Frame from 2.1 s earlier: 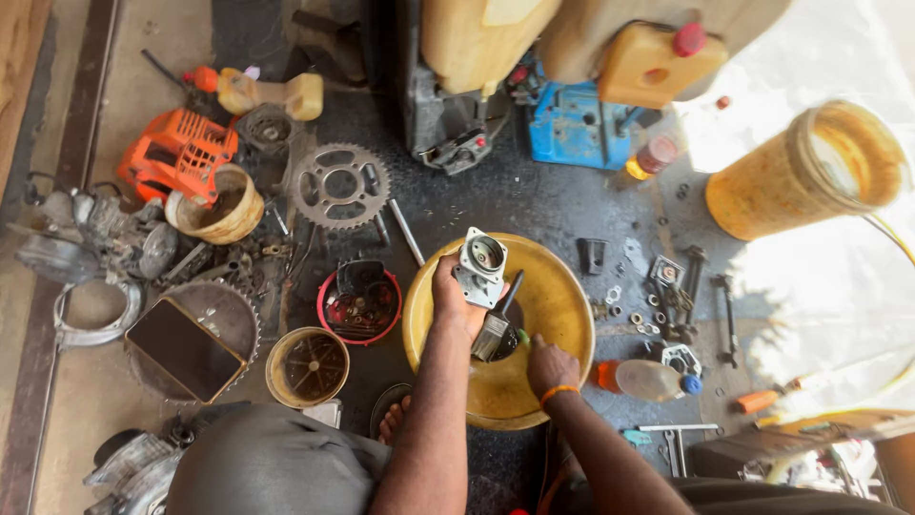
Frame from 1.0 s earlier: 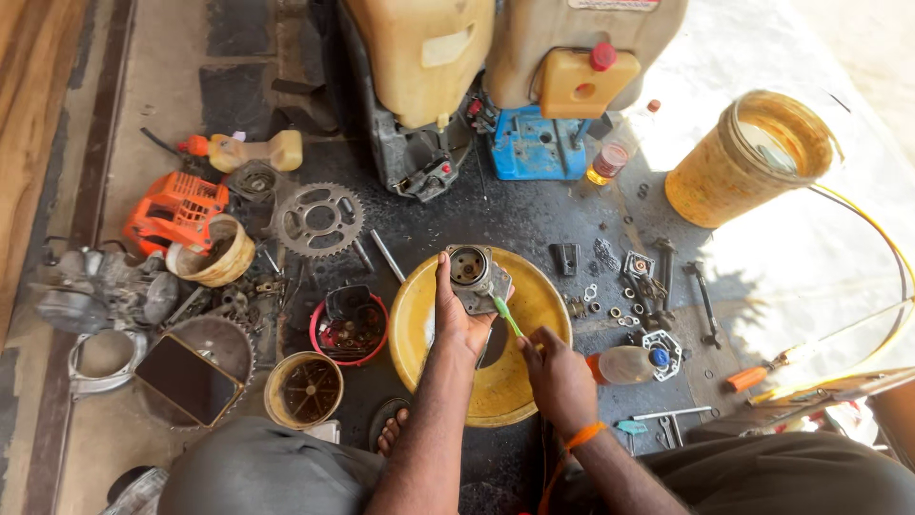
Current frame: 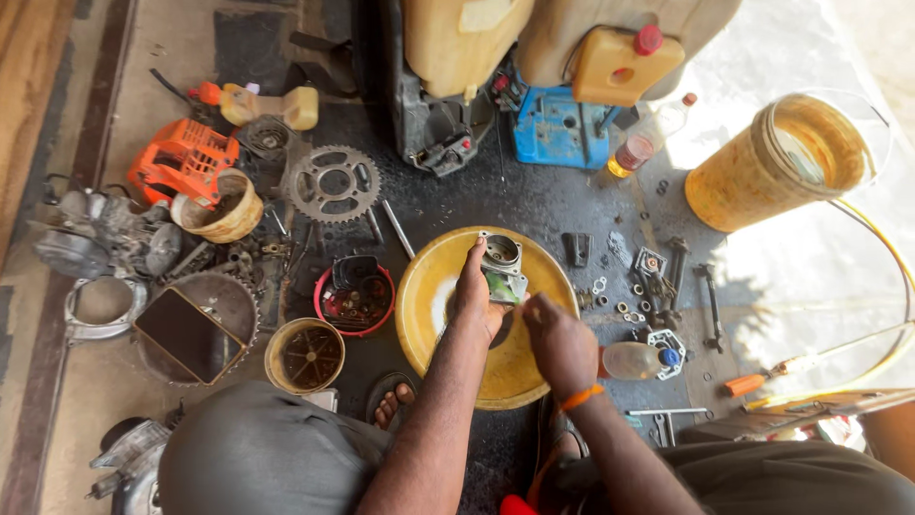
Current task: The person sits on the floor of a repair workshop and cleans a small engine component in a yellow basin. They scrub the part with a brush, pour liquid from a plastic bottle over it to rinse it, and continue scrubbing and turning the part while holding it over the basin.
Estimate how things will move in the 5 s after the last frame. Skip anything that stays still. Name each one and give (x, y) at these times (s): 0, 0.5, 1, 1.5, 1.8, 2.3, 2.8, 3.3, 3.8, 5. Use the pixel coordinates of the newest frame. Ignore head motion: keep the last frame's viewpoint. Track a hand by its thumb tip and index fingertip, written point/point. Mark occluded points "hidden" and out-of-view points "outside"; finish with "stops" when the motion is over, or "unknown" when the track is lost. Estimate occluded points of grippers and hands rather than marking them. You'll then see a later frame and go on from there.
silver metal engine housing: (502, 267) (502, 281) (531, 288) (524, 289) (476, 271) (463, 256) (462, 259) (492, 280) (502, 286) (511, 298)
green toothbrush: (515, 295) (530, 307) (583, 266) (575, 264) (522, 325) (514, 335) (507, 346) stops
paintbrush with dark handle: (493, 305) (493, 305) (493, 305) (493, 305) (493, 305) (493, 305) (487, 302) (540, 264) (518, 286) (559, 289)
left hand: (480, 240)/(499, 247) (486, 247)/(506, 261) (514, 258)/(535, 263) (504, 256)/(534, 267) (458, 239)/(484, 250) (445, 233)/(459, 237) (443, 239)/(457, 240) (482, 243)/(494, 253) (499, 251)/(502, 252) (502, 268)/(515, 264)
right hand: (520, 314)/(531, 314) (543, 319)/(552, 321) (563, 280)/(551, 284) (561, 283)/(552, 287) (531, 336)/(530, 329) (478, 318)/(502, 305) (482, 321)/(493, 313) (522, 270)/(518, 253) (511, 284)/(504, 273) (538, 283)/(529, 278)

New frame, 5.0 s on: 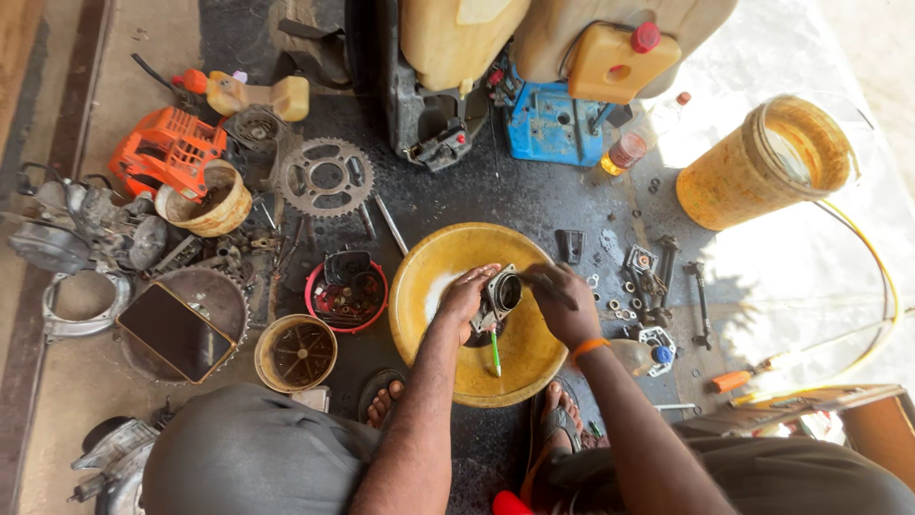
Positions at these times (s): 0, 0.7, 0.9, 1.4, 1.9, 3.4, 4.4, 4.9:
silver metal engine housing: (497, 298) (488, 291) (488, 297) (480, 275) (462, 272) (499, 300) (488, 272) (487, 278)
paintbrush with dark handle: (548, 288) (543, 293) (525, 280) (540, 290) (482, 329) (532, 281) (547, 303) (514, 313)
left hand: (489, 267)/(502, 263) (477, 263)/(492, 265) (478, 261)/(494, 266) (458, 251)/(477, 252) (439, 241)/(463, 242) (498, 265)/(504, 274) (473, 243)/(483, 251) (469, 241)/(483, 252)
right hand: (525, 282)/(516, 277) (531, 285)/(517, 273) (530, 284)/(517, 266) (526, 288)/(516, 281) (469, 339)/(475, 325) (519, 296)/(509, 281) (526, 292)/(524, 273) (520, 301)/(505, 281)

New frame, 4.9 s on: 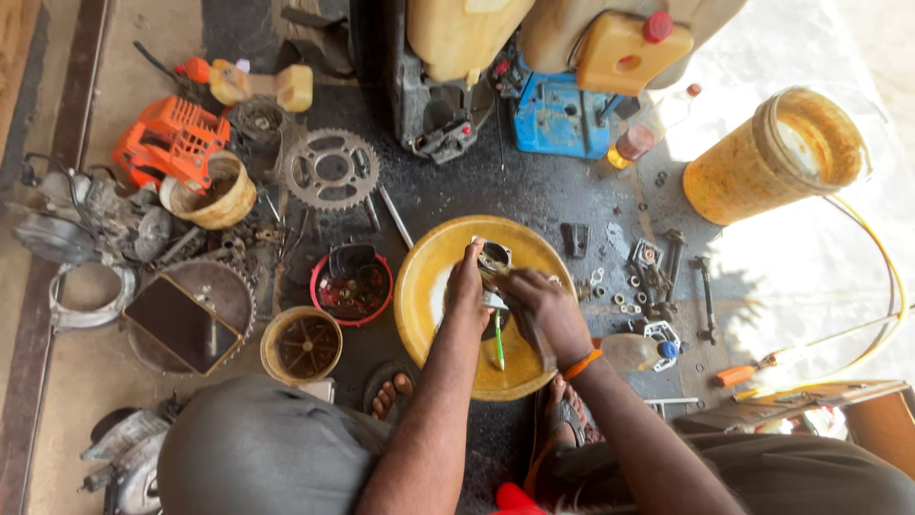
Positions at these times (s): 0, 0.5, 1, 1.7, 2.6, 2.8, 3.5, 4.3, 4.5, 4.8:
silver metal engine housing: (492, 272) (490, 280) (481, 272) (481, 288) (487, 300) (488, 299) (475, 271) (509, 289) stops
paintbrush with dark handle: (520, 308) (537, 305) (537, 290) (559, 278) (553, 292) (520, 302) (525, 304) (533, 269) (550, 272) (552, 272)
left hand: (474, 235)/(488, 246) (476, 242)/(484, 251) (465, 241)/(474, 252) (474, 253)/(478, 264) (484, 266)/(487, 282) (488, 264)/(493, 274) (456, 239)/(464, 248) (503, 254)/(506, 269) (504, 259)/(505, 266) (505, 259)/(507, 262)
right hand: (526, 296)/(511, 275) (520, 295)/(509, 277) (520, 287)/(517, 280) (531, 287)/(523, 283) (527, 300)/(521, 282) (522, 301)/(516, 281) (514, 303)/(512, 297) (518, 266)/(513, 263) (527, 270)/(527, 260) (527, 273)/(530, 261)

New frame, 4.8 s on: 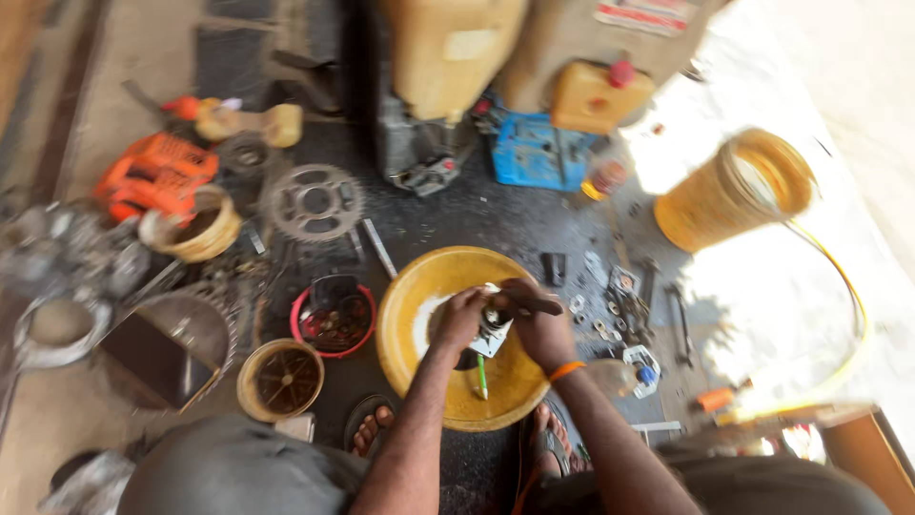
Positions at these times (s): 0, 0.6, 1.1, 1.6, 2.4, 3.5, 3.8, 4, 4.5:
silver metal engine housing: (492, 320) (488, 330) (480, 320) (471, 316) (476, 305) (465, 301) (465, 308) (469, 305) (468, 300)
paintbrush with dark handle: (525, 302) (518, 308) (541, 294) (503, 308) (545, 293) (487, 329) (487, 328) (477, 336) (494, 331)
left hand: (480, 289)/(483, 293) (485, 288)/(488, 294) (471, 277)/(472, 286) (463, 273)/(476, 285) (470, 274)/(476, 283) (448, 278)/(467, 270) (458, 283)/(475, 277) (455, 281)/(474, 276) (451, 274)/(465, 266)
right hand: (501, 303)/(504, 291) (505, 307)/(499, 295) (501, 296)/(499, 284) (488, 313)/(482, 297) (528, 292)/(527, 280) (472, 329)/(468, 301) (473, 316)/(469, 300) (474, 342)/(464, 308) (485, 327)/(475, 306)

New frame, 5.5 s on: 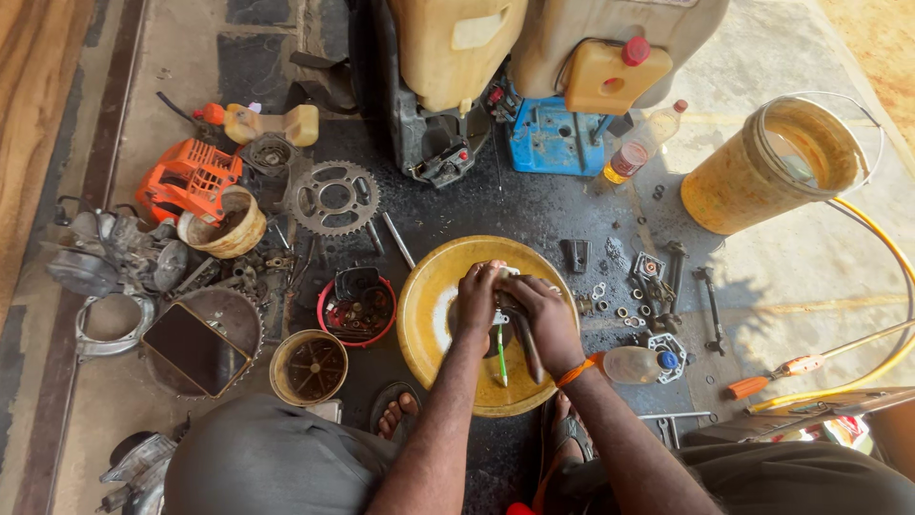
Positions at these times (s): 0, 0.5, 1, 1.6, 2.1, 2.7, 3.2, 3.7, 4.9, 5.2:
silver metal engine housing: (502, 293) (511, 298) (517, 288) (502, 289) (498, 286) (467, 286) (464, 280) (485, 271) (485, 287) (474, 282)
paintbrush with dark handle: (522, 326) (534, 315) (575, 299) (578, 293) (558, 307) (540, 300) (485, 351) (538, 298) (522, 313) (525, 307)
left hand: (491, 263)/(504, 262) (501, 264)/(516, 266) (513, 264)/(526, 259) (491, 261)/(505, 258) (466, 256)/(489, 259) (440, 264)/(451, 263) (433, 263)/(439, 260) (457, 253)/(469, 246) (450, 278)/(477, 289) (441, 274)/(467, 289)
right hand: (512, 295)/(506, 280) (522, 298)/(516, 280) (520, 300)/(513, 292) (543, 286)/(534, 274) (539, 289)/(521, 301) (520, 294)/(517, 287) (476, 355)/(476, 345) (503, 297)/(502, 278) (507, 308)/(498, 282) (514, 308)/(503, 284)

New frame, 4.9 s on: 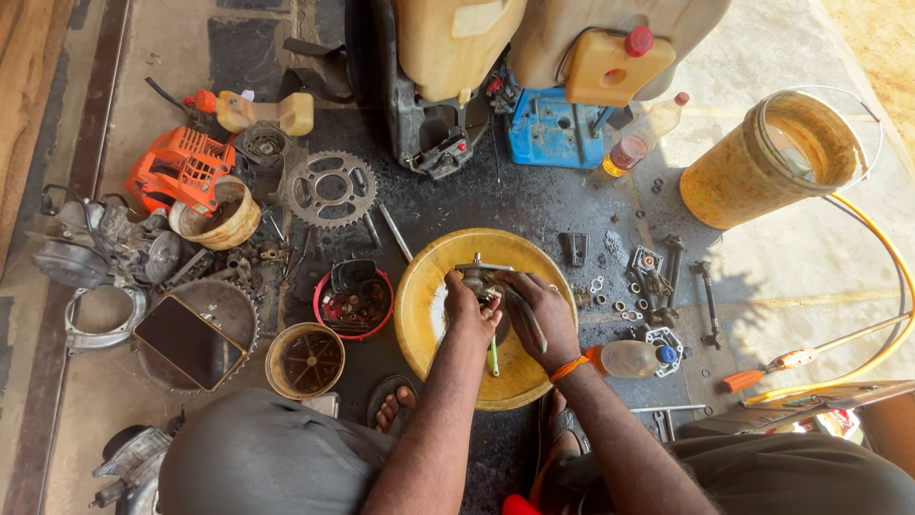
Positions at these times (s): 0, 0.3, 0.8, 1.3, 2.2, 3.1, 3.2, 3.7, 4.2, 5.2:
silver metal engine housing: (483, 280) (472, 276) (473, 273) (492, 281) (501, 274) (461, 259) (476, 263) (482, 272) (485, 280) (477, 275)
paintbrush with dark handle: (522, 308) (525, 301) (526, 298) (548, 291) (541, 302) (556, 282) (536, 289) (532, 288) (518, 298) (567, 286)
left hand: (448, 271)/(474, 282) (439, 268)/(464, 283) (436, 270)/(467, 280) (450, 265)/(493, 289) (463, 252)/(487, 262) (432, 251)/(446, 251) (444, 249)/(457, 254) (455, 256)/(478, 267) (454, 255)/(499, 269) (454, 256)/(476, 255)
right hand: (507, 302)/(497, 276) (513, 302)/(503, 278) (514, 295)/(507, 277) (521, 289)/(528, 270) (530, 284)/(513, 295) (523, 283)/(525, 272) (504, 294)/(506, 274) (514, 285)/(511, 270) (525, 299)/(514, 275) (543, 282)/(537, 271)

